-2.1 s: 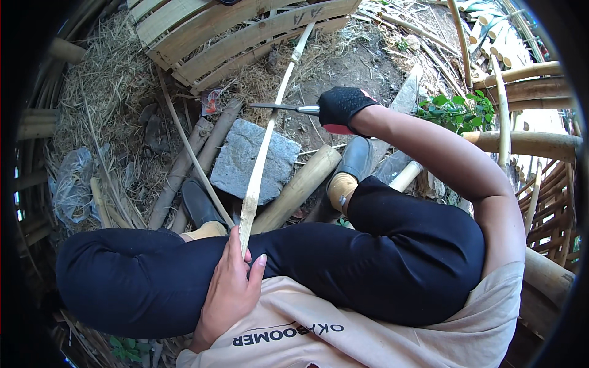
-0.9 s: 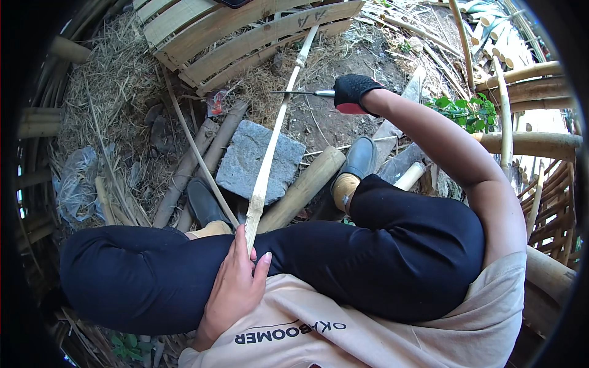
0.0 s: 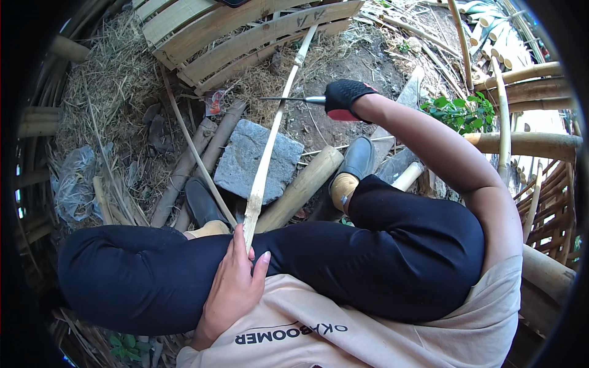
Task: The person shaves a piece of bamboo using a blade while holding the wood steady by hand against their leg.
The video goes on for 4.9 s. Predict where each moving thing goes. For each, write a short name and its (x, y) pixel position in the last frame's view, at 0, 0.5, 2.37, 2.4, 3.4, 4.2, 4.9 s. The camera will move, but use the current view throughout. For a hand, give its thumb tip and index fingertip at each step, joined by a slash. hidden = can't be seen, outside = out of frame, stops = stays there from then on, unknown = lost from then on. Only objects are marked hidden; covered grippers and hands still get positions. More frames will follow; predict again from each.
metal-handled knife: (304, 99) (297, 113) (329, 93) (327, 93) (325, 93) (309, 103) (288, 155)
right hand: (331, 107)/(336, 106) (329, 119)/(332, 118) (344, 106)/(346, 103) (344, 106)/(347, 103) (343, 106)/(347, 103) (331, 115)/(335, 111) (310, 162)/(311, 158)

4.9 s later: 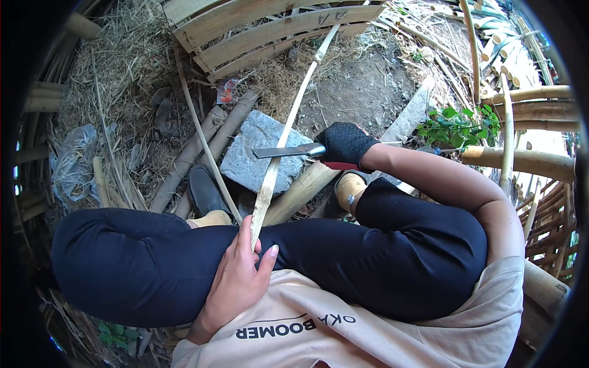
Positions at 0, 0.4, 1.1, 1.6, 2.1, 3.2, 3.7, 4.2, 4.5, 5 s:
long pale bamboo strip: (287, 130) (289, 125) (295, 125) (299, 126) (301, 128) (303, 127) (295, 125) (309, 143) (322, 136) (318, 141)
metal-handled knife: (300, 150) (305, 144) (312, 141) (333, 109) (311, 142) (321, 140) (312, 147) (309, 150) (325, 138) (318, 148)
left hand: (271, 249)/(250, 216) (272, 246)/(250, 214) (274, 250)/(252, 217) (276, 254)/(254, 219) (279, 251)/(257, 221) (269, 254)/(259, 231) (265, 248)/(259, 233) (263, 239)/(259, 231) (281, 238)/(272, 237) (273, 238)/(268, 240)
right hand: (322, 159)/(323, 155) (329, 146)/(333, 142) (330, 150)/(333, 146) (344, 129)/(348, 121) (330, 152)/(334, 147) (330, 157)/(333, 150) (343, 163)/(345, 151) (326, 160)/(330, 148) (330, 153)/(330, 143) (327, 162)/(327, 152)

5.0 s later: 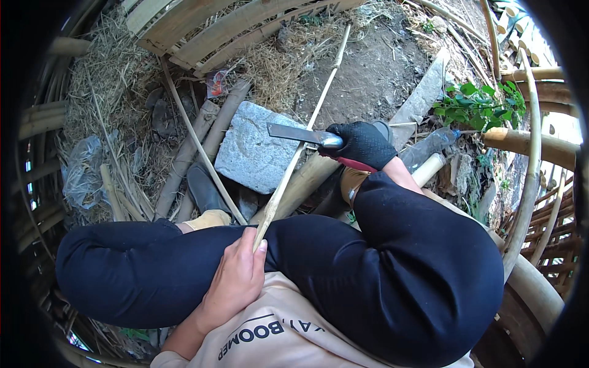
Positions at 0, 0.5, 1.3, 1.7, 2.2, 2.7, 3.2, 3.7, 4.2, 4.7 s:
long pale bamboo strip: (306, 132) (312, 118) (307, 128) (307, 129) (313, 129) (313, 128) (315, 131) (313, 131) (311, 129) (309, 128)
metal-handled knife: (315, 137) (308, 141) (325, 120) (318, 141) (323, 130) (320, 137) (335, 125) (349, 104) (334, 118) (338, 109)
left hand: (261, 244)/(257, 245) (263, 229)/(256, 230) (260, 238)/(254, 242) (262, 238)/(257, 241) (267, 239)/(261, 240) (270, 229)/(262, 234) (270, 235)/(264, 236) (268, 238)/(262, 238) (265, 237)/(259, 234) (265, 236)/(258, 233)
right hand: (325, 152)/(326, 140) (320, 157)/(323, 147) (330, 138)/(336, 133) (331, 153)/(335, 147) (334, 157)/(348, 146) (334, 157)/(337, 141) (355, 138)/(356, 135) (363, 120)/(367, 117) (355, 129)/(354, 125) (357, 114)/(357, 111)

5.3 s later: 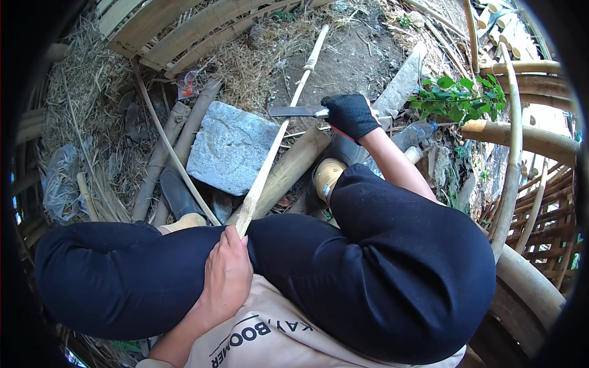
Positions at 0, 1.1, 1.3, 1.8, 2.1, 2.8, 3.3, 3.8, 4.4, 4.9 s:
long pale bamboo strip: hidden (295, 129) (289, 128) (293, 129) (292, 128) (292, 130) (294, 130) (268, 111) (245, 118) (262, 113)
metal-handled knife: (311, 112) (327, 86) (315, 95) (326, 85) (325, 89) (330, 84) (322, 80) (310, 86) (288, 110) (283, 111)
right hand: (330, 114)/(329, 110) (351, 100)/(353, 95) (354, 100)/(351, 97) (350, 100)/(351, 95) (357, 98)/(358, 94) (359, 96)/(360, 95) (341, 104)/(349, 96) (324, 113)/(335, 98) (312, 130)/(320, 113) (306, 135)/(310, 124)

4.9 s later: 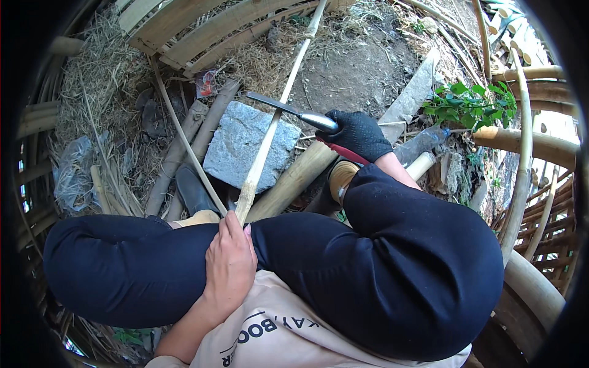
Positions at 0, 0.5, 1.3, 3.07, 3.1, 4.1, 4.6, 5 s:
metal-handled knife: (298, 113) (291, 123) (288, 119) (323, 71) (319, 76) (293, 139) (292, 133) (316, 96)
left hand: (246, 230)/(234, 217) (240, 232)/(235, 222) (245, 229)/(238, 225) stops
right hand: (320, 136)/(324, 127) (309, 142)/(314, 134) (312, 134)/(315, 125) (340, 100)/(345, 93) (338, 103)/(343, 94) (307, 156)/(309, 146) (315, 140)/(316, 137) (332, 117)/(336, 113)

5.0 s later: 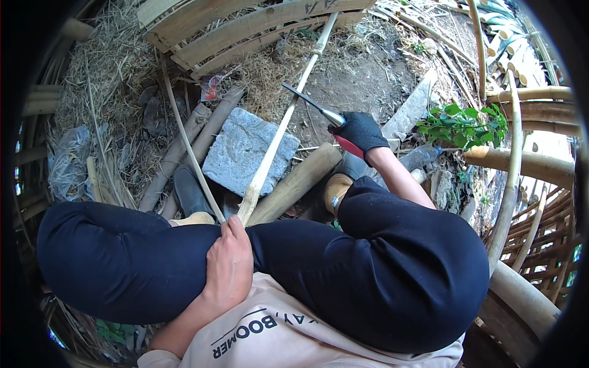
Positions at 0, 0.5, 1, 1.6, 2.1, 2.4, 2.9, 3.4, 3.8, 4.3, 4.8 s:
metal-handled knife: (319, 109) (293, 137) (326, 97) (333, 83) (308, 105) (317, 90) (307, 98) (323, 82) (311, 91) (305, 97) (335, 74)
right hand: (333, 130)/(337, 127) (315, 147)/(317, 142) (335, 123)/(341, 119) (340, 103)/(343, 100) (316, 120)/(324, 116) (327, 113)/(334, 108) (316, 117)/(322, 108) (335, 96)/(338, 94) (322, 106)/(324, 97) (318, 106)/(320, 100) (339, 94)/(346, 91)

